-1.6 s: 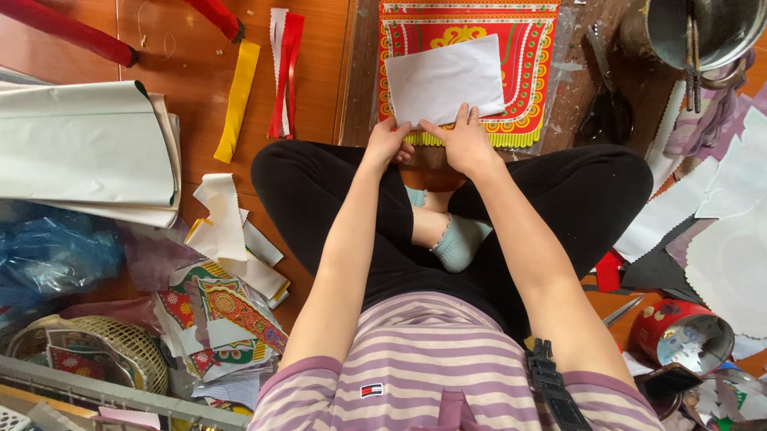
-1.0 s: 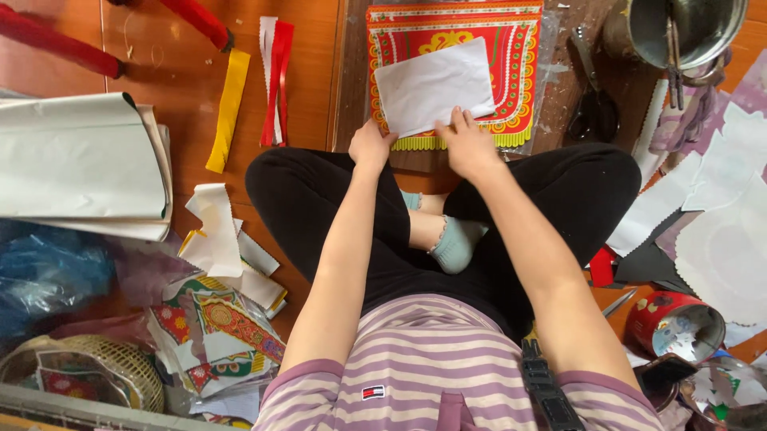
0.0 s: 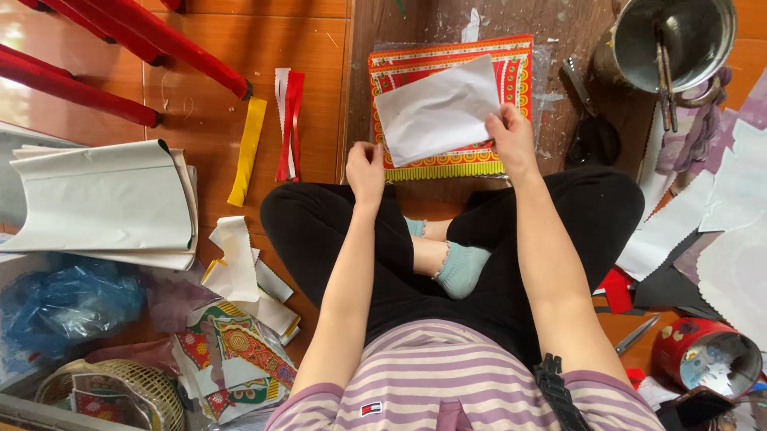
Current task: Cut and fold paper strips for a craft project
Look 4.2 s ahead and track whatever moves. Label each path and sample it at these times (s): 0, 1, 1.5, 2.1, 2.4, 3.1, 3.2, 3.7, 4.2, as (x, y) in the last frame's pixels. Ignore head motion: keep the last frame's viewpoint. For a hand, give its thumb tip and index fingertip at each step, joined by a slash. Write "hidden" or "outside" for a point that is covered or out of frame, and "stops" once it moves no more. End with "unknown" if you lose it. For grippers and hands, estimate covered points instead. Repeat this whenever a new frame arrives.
folded white paper sheet: (439, 109) (480, 142) (476, 139) (467, 154) (422, 184) (435, 115) (435, 115) (423, 120) (415, 130)
left hand: (383, 149)/(379, 151) (554, 410)/(555, 423) (574, 410)/(567, 418) (451, 248)/(462, 248) (373, 180)/(376, 169) (403, 155)/(399, 149) (403, 156)/(400, 151) (394, 137)/(395, 137) (397, 142)/(394, 139)
right hand: (490, 116)/(488, 115) (538, 151)/(541, 150) (535, 148)/(537, 146) (524, 162)/(525, 161) (475, 170)/(471, 166) (456, 137)/(458, 132) (456, 136)/(458, 131) (448, 135)/(449, 128) (442, 136)/(445, 131)

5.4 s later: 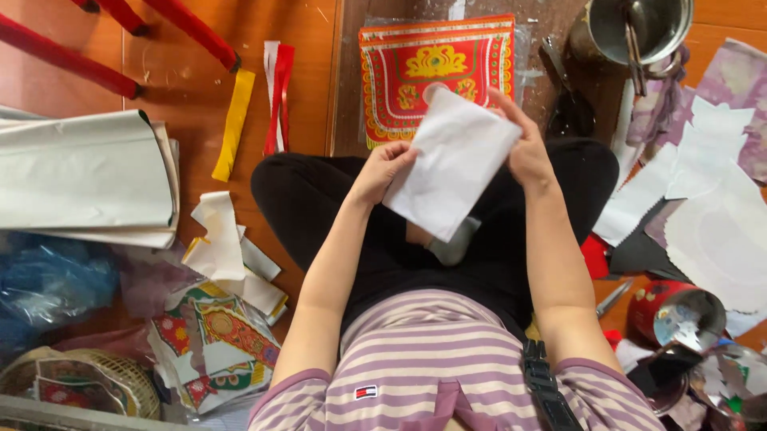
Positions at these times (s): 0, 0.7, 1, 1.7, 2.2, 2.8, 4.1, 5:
folded white paper sheet: (452, 162) (443, 169) (437, 195) (501, 61) (416, 93) stops
left hand: (419, 150)/(419, 152) (408, 172)/(409, 164) (400, 188)/(403, 178) (362, 138)/(385, 133) (400, 136)/(390, 122) (396, 136)/(402, 130) (384, 126)/(390, 98) (384, 121)/(377, 99)
right hand: (492, 131)/(491, 92) (467, 174)/(470, 168) (483, 175)/(493, 131) (510, 90)/(511, 87) (427, 126)/(425, 130) (435, 127)/(432, 130) (441, 113)/(445, 114) (413, 149)/(399, 134)

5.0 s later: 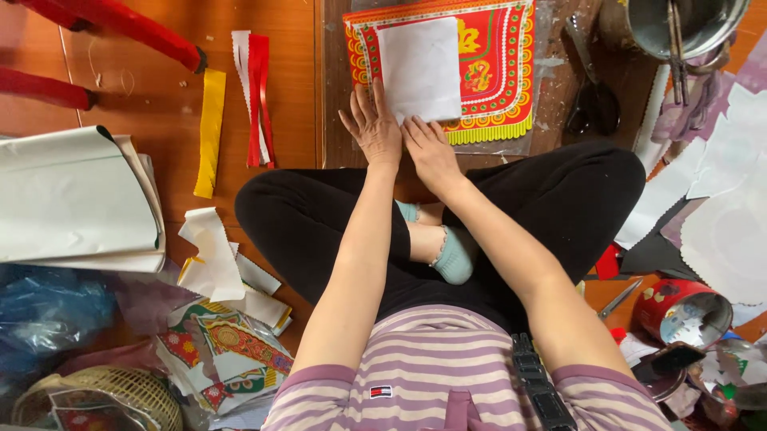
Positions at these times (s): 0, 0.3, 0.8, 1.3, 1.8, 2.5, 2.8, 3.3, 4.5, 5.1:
folded white paper sheet: (419, 69) (422, 74) (425, 76) (418, 73) (398, 76) (398, 76) (398, 76) (387, 87) (409, 87) (414, 91)
red-handled scissors: (614, 304) (614, 304) (614, 304) (614, 304) (586, 331) (477, 219) (391, 116) (394, 135) (401, 155) (406, 160)
left hand: (383, 107)/(374, 81) (386, 113)/(376, 81) (387, 105)/(379, 86) (404, 137)/(403, 138) (396, 141)/(393, 138) (400, 139)/(401, 131) (397, 142)/(397, 135) (352, 103)/(355, 105) (373, 106)/(370, 109) (380, 110)/(376, 112)
right hand: (418, 143)/(402, 126) (448, 139)/(441, 121) (449, 130)/(449, 125) (415, 141)/(421, 145) (572, 339)/(587, 323) (466, 209)/(484, 180) (405, 135)/(403, 117) (384, 155)/(389, 142) (395, 166)/(389, 170) (399, 168)/(398, 177)

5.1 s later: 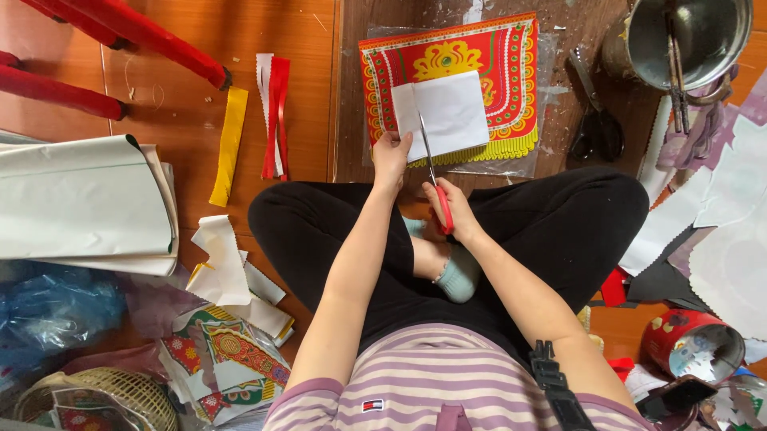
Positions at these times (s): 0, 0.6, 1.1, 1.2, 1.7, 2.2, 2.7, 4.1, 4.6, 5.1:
folded white paper sheet: (441, 115) (452, 134) (453, 133) (455, 136) (460, 142) (465, 137) (459, 133) (308, 328) (292, 332) (292, 332)
narrow white paper strip: hidden hidden hidden hidden hidden (417, 130) (426, 140) (288, 335) (374, 251) (409, 275)
red-handled scissors: (433, 177) (437, 173) (437, 171) (437, 172) (443, 170) (439, 169) (468, 129) (513, 120) (433, 181) (436, 216)
left hand: (409, 131)/(405, 133) (419, 133)/(417, 140) (421, 134)/(421, 142) (422, 135)/(422, 143) (429, 139)/(428, 146) (420, 132)/(420, 139) (427, 135)/(427, 140) (291, 327)/(290, 325) (369, 257)/(373, 251) (411, 242)/(413, 252)
right hand: (425, 184)/(424, 193) (426, 176)/(423, 192) (429, 174)/(426, 190) (432, 170)/(425, 186) (430, 170)/(431, 190) (429, 171)/(434, 181) (462, 149)/(480, 126) (488, 118)/(498, 113) (414, 238)/(423, 194) (414, 247)/(426, 210)

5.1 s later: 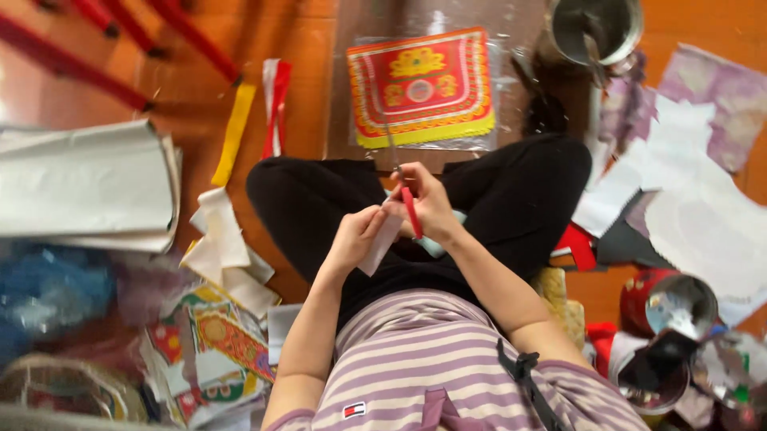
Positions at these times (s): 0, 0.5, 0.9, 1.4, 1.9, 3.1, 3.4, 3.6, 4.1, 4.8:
narrow white paper strip: (381, 239) (387, 221) (373, 184) (330, 135) (342, 121) (350, 74) (360, 72) (362, 72) (364, 77) (366, 80)
red-handled scissors: (401, 182) (418, 185) (433, 150) (481, 100) (478, 97) (393, 130) (393, 117) stops
left hand: (383, 213)/(386, 225) (372, 239)/(374, 237) (387, 191)/(395, 196) (344, 133)/(352, 134) (353, 122)/(356, 129) (368, 82)/(365, 84) (378, 86)/(379, 89) (377, 86)/(378, 91) stops
right hand: (383, 209)/(392, 176) (394, 192)/(403, 163) (418, 160)/(429, 139) (474, 116)/(482, 97) (474, 113)/(483, 105) (386, 142)/(385, 136) (384, 133)/(384, 131) (385, 135)/(387, 131) (391, 142)/(388, 132) (394, 141)/(387, 130)

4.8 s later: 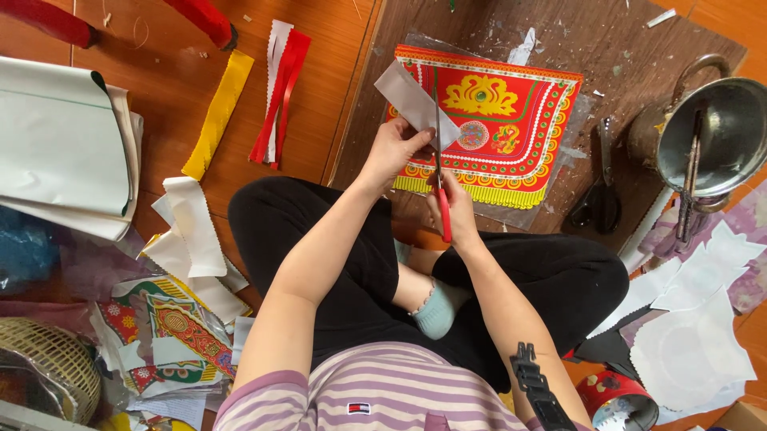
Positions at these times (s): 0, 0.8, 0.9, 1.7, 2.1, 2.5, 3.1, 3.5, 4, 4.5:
narrow white paper strip: (417, 104) (418, 124) (417, 122) (420, 129) (419, 120) (421, 118) (432, 108) (434, 106) (441, 109) (439, 113)
left hand: (435, 127)/(429, 129) (445, 135)/(434, 137) (446, 131)/(433, 133) (448, 137)/(439, 139) (447, 138)/(438, 133) (451, 141)/(444, 141) (443, 137)/(434, 125) (438, 140)/(422, 103) (432, 149)/(423, 95) (422, 154)/(422, 95)
right hand: (429, 198)/(425, 183) (429, 186)/(433, 157) (427, 186)/(430, 158) (427, 189)/(427, 172) (426, 191)/(426, 179) (422, 193)/(422, 179) (423, 195)/(422, 182) (422, 196)/(421, 182) (424, 193)/(424, 179) (427, 198)/(425, 192)

